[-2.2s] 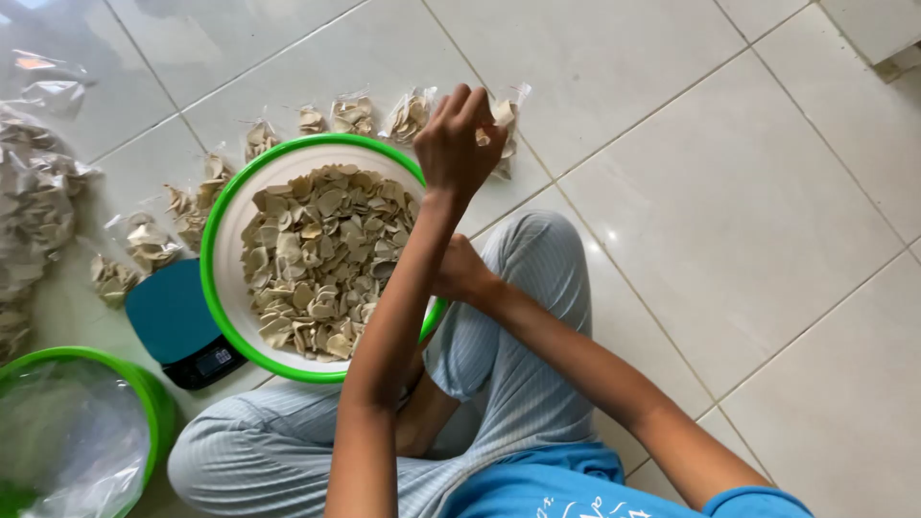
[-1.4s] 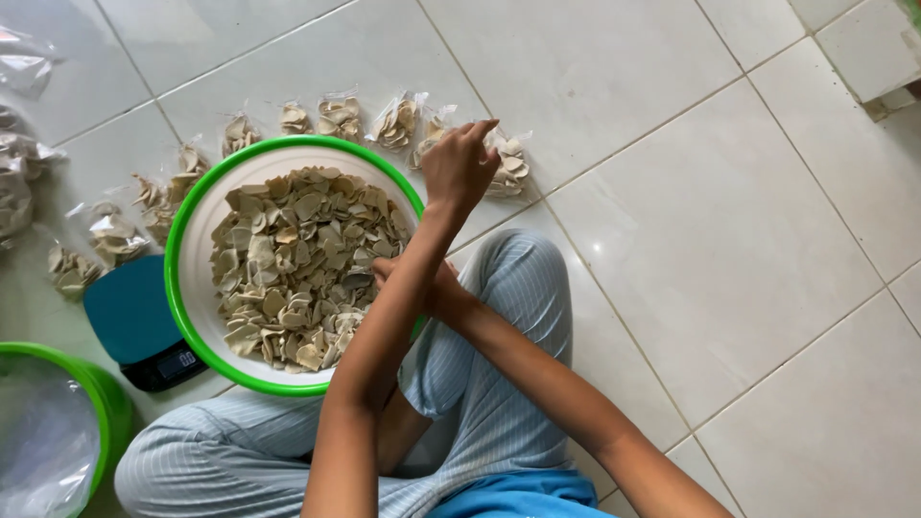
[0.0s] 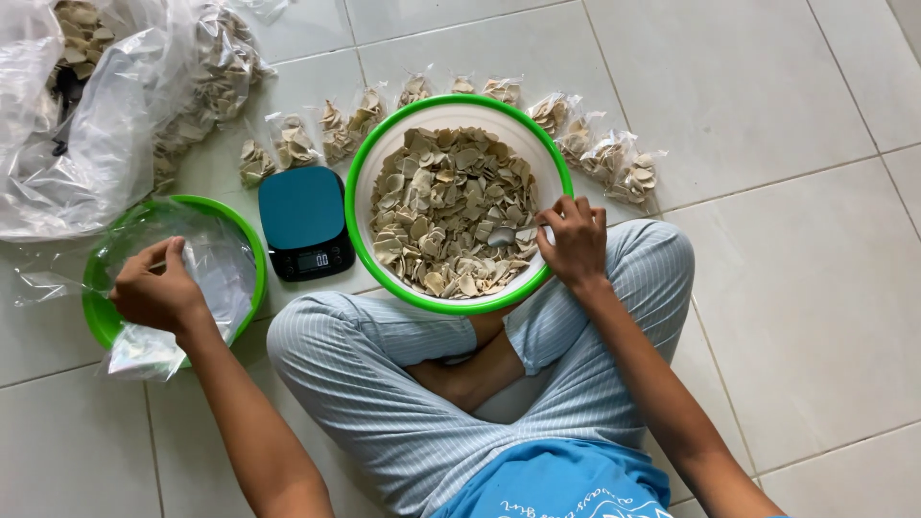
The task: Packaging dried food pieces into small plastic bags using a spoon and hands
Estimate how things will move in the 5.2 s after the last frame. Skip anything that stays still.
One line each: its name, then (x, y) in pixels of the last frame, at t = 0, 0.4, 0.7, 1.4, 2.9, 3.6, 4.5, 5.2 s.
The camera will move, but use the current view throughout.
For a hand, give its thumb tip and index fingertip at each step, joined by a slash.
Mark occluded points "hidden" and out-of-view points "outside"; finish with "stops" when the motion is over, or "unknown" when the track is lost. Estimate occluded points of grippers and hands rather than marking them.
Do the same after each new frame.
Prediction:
metal spoon: (509, 236) (531, 221) (531, 221) (531, 221) (500, 240) (501, 257) (511, 252) (430, 201)
small clear plastic bag: (176, 262) (370, 260) (457, 279) (467, 326) (387, 286) (401, 290) (412, 269) (423, 247)
left hand: (173, 241)/(168, 241) (395, 258)/(363, 272) (478, 293)/(439, 251) (446, 273)/(444, 278) (355, 269)/(363, 293) (371, 273)/(377, 297) (386, 249)/(392, 269) (401, 237)/(410, 235)
right hand: (538, 227)/(541, 214) (483, 274)/(475, 252) (480, 288)/(480, 231) (482, 322)/(484, 307) (526, 231)/(524, 232) (516, 254)/(521, 257) (510, 250)/(516, 253) (468, 184)/(471, 188)

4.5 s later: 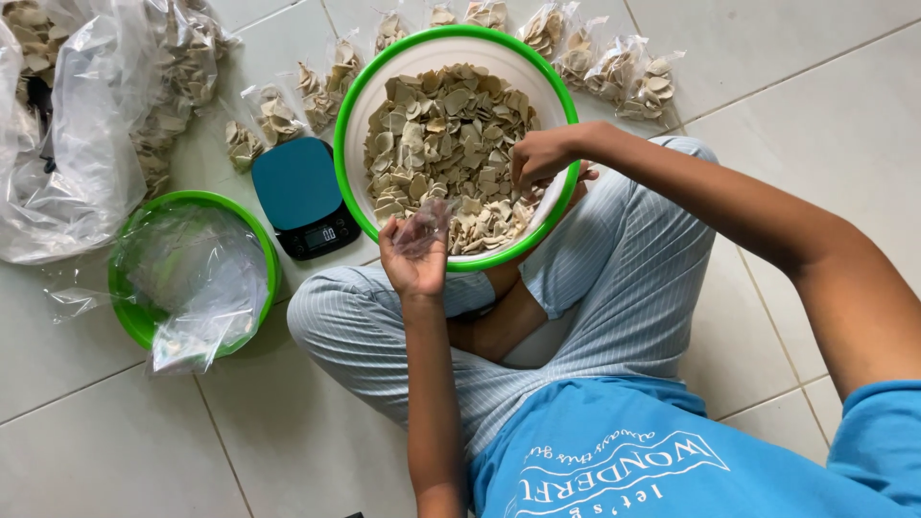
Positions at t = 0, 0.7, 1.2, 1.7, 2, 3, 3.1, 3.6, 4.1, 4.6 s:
metal spoon: (524, 196) (427, 156) (498, 177) (511, 199) (520, 182) (512, 181) (513, 183) (515, 186) (517, 190) (436, 142)
small clear plastic bag: (422, 230) (431, 204) (397, 209) (405, 209) (411, 200) (409, 194) (409, 194) (413, 189) (415, 192) (442, 190)
left hand: (391, 214)/(401, 234) (406, 198)/(416, 194) (369, 208)/(384, 220) (381, 206)/(390, 217) (388, 196)/(397, 205) (391, 194)/(405, 186) (386, 193)/(405, 179) (388, 188)/(409, 200) (390, 187)/(410, 196) (414, 178)/(440, 163)
right hand: (522, 194)/(529, 196) (463, 130)/(467, 134) (527, 187)/(526, 187) (515, 209)/(527, 213) (522, 185)/(526, 193) (542, 171)/(542, 170) (541, 183)/(540, 186) (529, 189)/(533, 190) (519, 188)/(531, 196) (475, 112)/(474, 120)

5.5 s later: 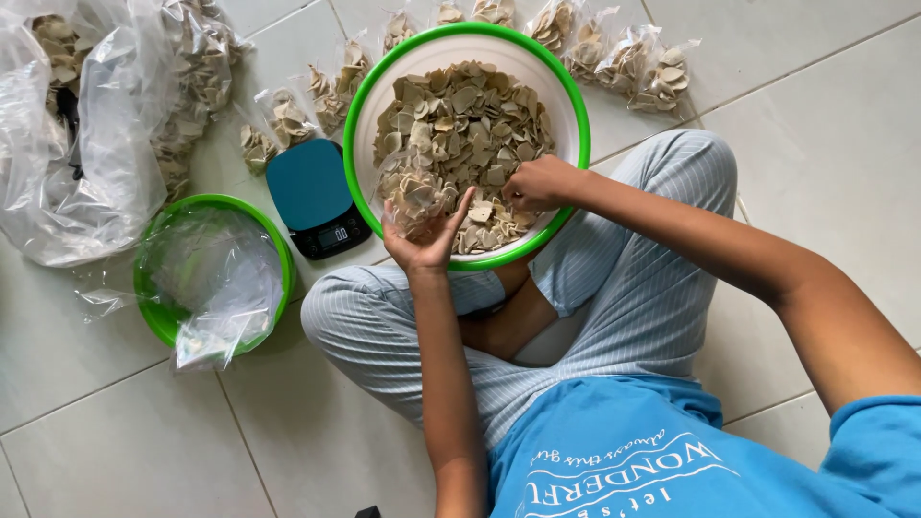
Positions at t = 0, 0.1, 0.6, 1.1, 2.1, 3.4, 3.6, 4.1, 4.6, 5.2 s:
metal spoon: (492, 162) (498, 164) (523, 172) (426, 136) (530, 202) (444, 112) (446, 146) (456, 163) (452, 171) (467, 154)
small clear plastic bag: (413, 200) (411, 197) (417, 192) (435, 183) (428, 195) (436, 167) (441, 177) (447, 183) (451, 196) (448, 191)
left hand: (395, 199)/(413, 193) (390, 199)/(407, 192) (398, 198)/(415, 191) (410, 186)/(428, 170) (408, 196)/(427, 190) (428, 192)/(431, 166) (428, 190)/(436, 162) (437, 189)/(449, 171) (436, 190)/(450, 179) (431, 191)/(438, 181)
right hand: (513, 202)/(518, 204) (514, 203)/(520, 205) (518, 173)/(530, 187) (458, 101)/(467, 109) (539, 195)/(527, 198) (483, 95)/(476, 97) (486, 129)/(473, 129) (497, 148)/(466, 154) (485, 157)/(465, 158) (491, 140)/(479, 146)

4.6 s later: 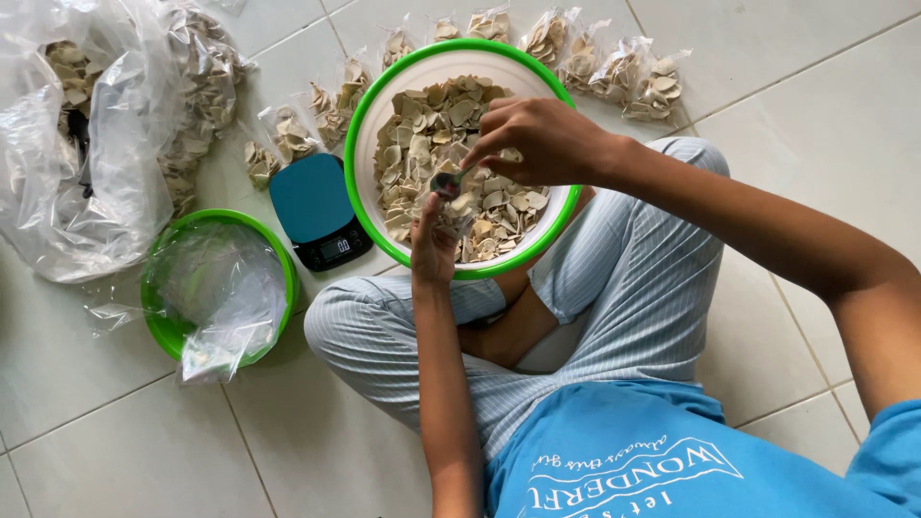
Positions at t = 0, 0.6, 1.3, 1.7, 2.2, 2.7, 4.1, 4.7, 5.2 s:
metal spoon: (450, 181) (464, 165) (457, 166) (476, 131) (539, 191) (535, 186) (537, 183) (538, 183) (483, 170)
small clear plastic bag: (450, 206) (447, 201) (436, 194) (436, 194) (354, 189) (316, 189) (319, 195) (316, 185) (366, 179)
left hand: (435, 200)/(449, 189) (430, 201)/(438, 191) (429, 205)/(433, 207) (440, 208)/(422, 185) (351, 189)/(327, 192) (290, 184)/(288, 177) (290, 189)/(275, 189) (338, 203)/(298, 199) (392, 201)/(343, 175)
right hand: (482, 168)/(463, 169) (487, 151)/(476, 157) (484, 149)/(470, 156) (503, 120)/(492, 126) (558, 193)/(556, 191) (554, 187)/(552, 188) (552, 184)/(552, 185) (553, 184)/(551, 184) (520, 161)/(513, 160)

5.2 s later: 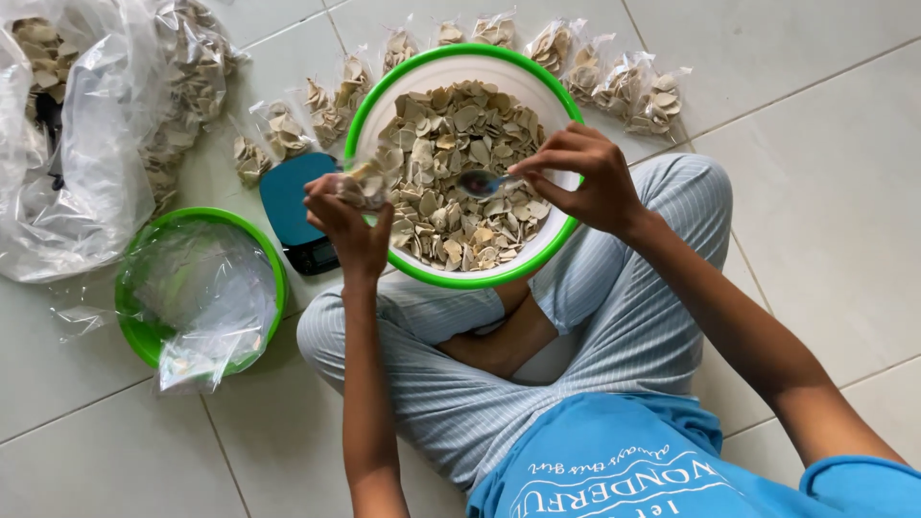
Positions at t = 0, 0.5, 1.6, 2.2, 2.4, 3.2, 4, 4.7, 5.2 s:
metal spoon: (486, 183) (469, 194) (519, 205) (523, 201) (522, 200) (524, 199) (525, 206) (526, 212) (527, 220)
small clear plastic bag: (361, 187) (438, 213) (298, 182) (310, 196) (310, 196) (311, 160) (624, 112) (607, 133) (607, 133)
left hand: (387, 210)/(338, 183) (456, 235)/(424, 205) (320, 198)/(281, 194) (276, 205)/(241, 198) (262, 210)/(235, 199) (305, 160)/(300, 156) (619, 103)/(617, 103) (386, 148)/(384, 133) (238, 286)/(192, 299)
right hand: (524, 175)/(517, 174) (501, 183)/(501, 189) (546, 208)/(542, 207) (545, 203)/(541, 204) (543, 203)/(540, 204) (542, 202)/(538, 202) (540, 220)/(546, 218) (536, 221)/(534, 216) (537, 211)/(538, 206)

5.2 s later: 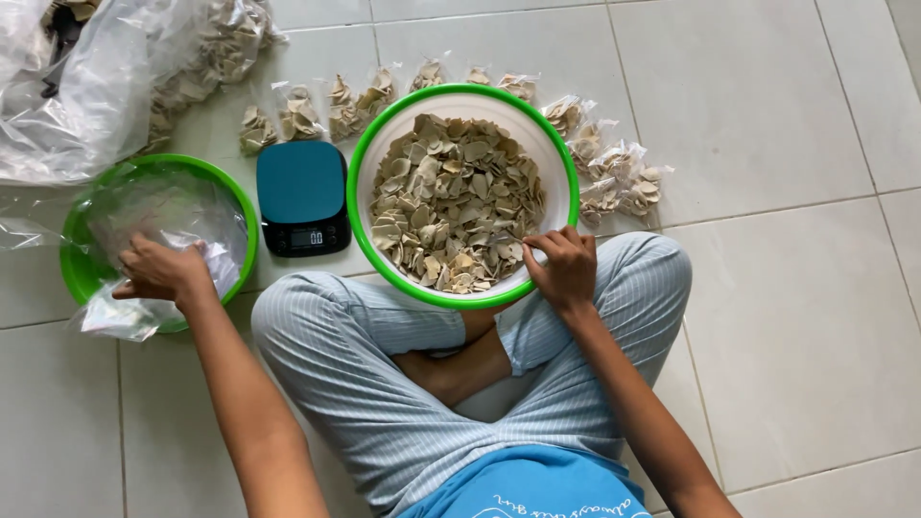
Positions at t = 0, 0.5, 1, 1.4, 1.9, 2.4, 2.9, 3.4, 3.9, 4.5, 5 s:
metal spoon: (514, 250) (506, 235) (506, 240) (507, 241) (516, 242) (530, 236) (530, 236) (530, 236) (506, 229) (490, 223) (482, 251)
small clear plastic bag: (180, 252) (176, 209) (207, 214) (283, 213) (471, 320) (516, 317) (464, 284) (452, 299) (384, 273) (381, 282) (389, 278)
left hand: (202, 243)/(147, 241) (179, 218)/(158, 200) (211, 210)/(200, 212) (277, 224)/(280, 219) (464, 290)/(462, 282) (476, 279)/(472, 282) (430, 274)/(462, 269) (403, 264)/(410, 292) (352, 261)/(360, 286) (352, 271)/(359, 293) (357, 269)/(364, 288)
right hand: (524, 245)/(526, 241) (530, 242)/(522, 234) (524, 256)/(511, 254) (476, 269)/(466, 264) (468, 287)/(486, 297) (545, 266)/(501, 304) (519, 322)/(468, 258) (450, 332)/(433, 294) (514, 246)/(524, 248) (503, 233)/(505, 236) (485, 260)/(491, 262)

